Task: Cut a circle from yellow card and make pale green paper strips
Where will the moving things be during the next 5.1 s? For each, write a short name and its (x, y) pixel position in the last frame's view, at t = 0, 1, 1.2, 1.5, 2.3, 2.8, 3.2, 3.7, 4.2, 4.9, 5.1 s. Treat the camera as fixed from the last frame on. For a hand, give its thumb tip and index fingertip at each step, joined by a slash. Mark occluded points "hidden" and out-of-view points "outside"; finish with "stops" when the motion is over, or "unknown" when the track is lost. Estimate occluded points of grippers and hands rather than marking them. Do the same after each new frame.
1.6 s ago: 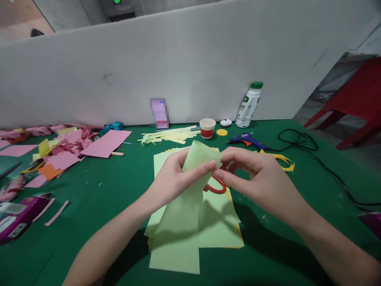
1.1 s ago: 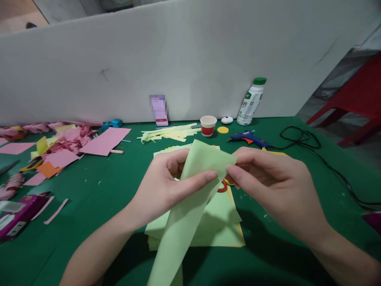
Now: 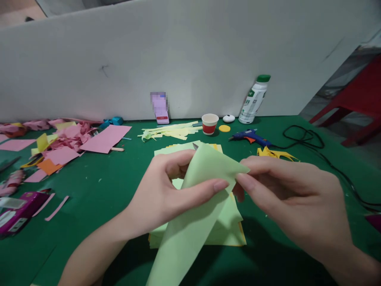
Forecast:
long pale green paper strip: (192, 218) (192, 217) (192, 217) (192, 217) (192, 218) (192, 208) (183, 215) (181, 212) (183, 239) (190, 243) (191, 241)
left hand: (228, 181)/(221, 183) (226, 180)/(210, 194) (225, 180)/(209, 195) (227, 182)/(216, 196) (224, 181)/(212, 193) (213, 165)/(204, 175) (213, 169)/(196, 180) (213, 172)/(186, 182) (236, 214)/(201, 207) (232, 220)/(200, 215) (230, 216)/(197, 209)
right hand: (235, 174)/(238, 193) (238, 179)/(244, 203) (236, 180)/(243, 201) (239, 182)/(242, 200) (238, 180)/(238, 197) (234, 162)/(242, 182) (219, 174)/(234, 192) (229, 172)/(252, 192) (219, 200)/(228, 213) (216, 205)/(228, 218) (226, 198)/(239, 209)

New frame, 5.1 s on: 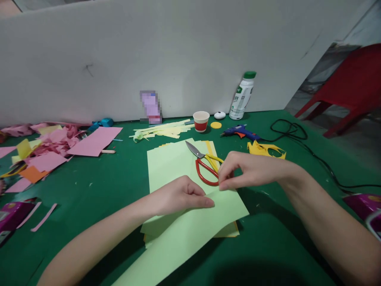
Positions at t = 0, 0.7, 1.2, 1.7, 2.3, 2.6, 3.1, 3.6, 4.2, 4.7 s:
long pale green paper strip: (183, 234) (181, 227) (178, 226) (180, 214) (173, 213) (183, 210) (192, 208) (208, 200) (219, 188) (225, 171)
left hand: (220, 207)/(188, 203) (208, 198)/(186, 206) (205, 200)/(177, 203) (200, 183)/(171, 189) (199, 177)/(174, 185) (201, 181)/(172, 187) (205, 194)/(171, 197) (204, 202)/(172, 205) (191, 211)/(160, 218) (178, 201)/(163, 221)
right hand: (216, 190)/(229, 199) (199, 192)/(200, 199) (218, 177)/(218, 182) (199, 163)/(208, 175) (194, 163)/(199, 174) (200, 154)/(204, 165) (216, 138)/(223, 151) (248, 117)/(249, 126) (258, 114)/(257, 123) (268, 112)/(268, 117)

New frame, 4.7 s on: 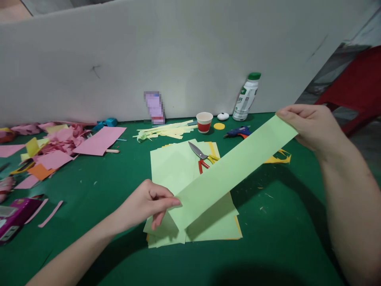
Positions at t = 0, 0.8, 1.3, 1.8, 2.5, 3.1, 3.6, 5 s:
long pale green paper strip: (229, 173) (188, 157) (214, 173) (214, 189) (216, 193) (208, 191) (204, 195) (201, 190)
left hand: (182, 201)/(167, 221) (187, 163)/(171, 118) (224, 195)/(219, 198) (212, 169)/(202, 189) (219, 175)/(196, 191) (213, 167)/(202, 185) (218, 155)/(214, 167) (200, 199)/(182, 203)
right hand: (273, 114)/(273, 120) (229, 137)/(235, 143) (247, 141)/(209, 141) (216, 158)/(213, 156) (216, 155)/(217, 152) (219, 158)/(218, 158) (260, 156)/(247, 129) (253, 137)/(254, 139)

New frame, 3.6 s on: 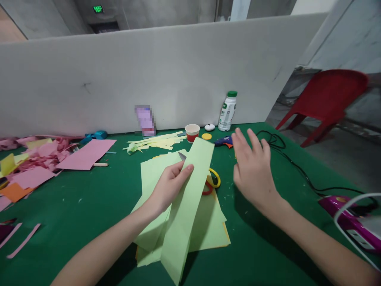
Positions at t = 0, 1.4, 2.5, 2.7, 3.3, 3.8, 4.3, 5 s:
long pale green paper strip: (188, 203) (186, 198) (192, 189) (187, 195) (211, 203) (201, 207) (201, 203) (209, 204)
left hand: (198, 165)/(197, 176) (185, 206)/(169, 212) (163, 198)/(153, 210) (166, 201)/(158, 214) (161, 186)/(171, 178) (185, 205)/(188, 202) (178, 193)/(181, 195) (177, 187)/(180, 183)
right hand: (235, 164)/(223, 142) (227, 149)/(229, 150) (230, 170)/(234, 178) (236, 156)/(232, 158) (201, 188)/(208, 203) (193, 197)/(202, 211) (199, 194)/(205, 208) (203, 191)/(208, 205)

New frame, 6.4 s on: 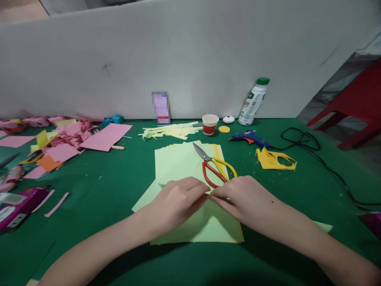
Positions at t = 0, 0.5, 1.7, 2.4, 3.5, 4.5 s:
long pale green paper strip: (223, 205) (238, 201) (202, 190) (198, 190) (199, 197) (191, 184)
left hand: (205, 196)/(209, 195) (184, 172)/(188, 175) (193, 187)/(192, 192) (200, 190)/(191, 193) (193, 188)/(188, 201) (194, 180)/(176, 194)
right hand: (213, 195)/(222, 211) (227, 183)/(233, 201) (214, 180)/(212, 185) (210, 182)/(207, 188) (203, 189)/(200, 193) (238, 143)/(238, 145)

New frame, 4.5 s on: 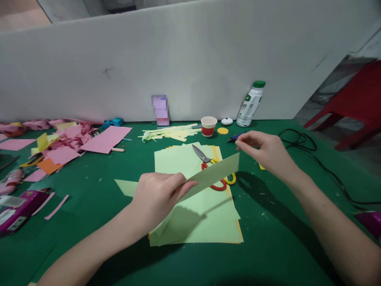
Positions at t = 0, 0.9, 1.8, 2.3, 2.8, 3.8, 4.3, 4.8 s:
long pale green paper strip: (190, 184) (191, 179) (194, 219) (209, 197) (233, 137) (194, 175) (193, 176) (191, 191)
left hand: (193, 180)/(176, 194) (189, 173)/(197, 160) (193, 206)/(208, 189) (192, 203)/(201, 192) (156, 155)/(158, 157) (218, 175)/(221, 163) (212, 172)/(217, 171) (212, 173)/(195, 188)
right hand: (236, 144)/(236, 146) (214, 160)/(223, 166) (216, 174)/(207, 171) (227, 151)/(227, 157) (291, 115)/(287, 118) (232, 179)/(239, 168) (241, 171)/(244, 175) (242, 153)/(239, 149)

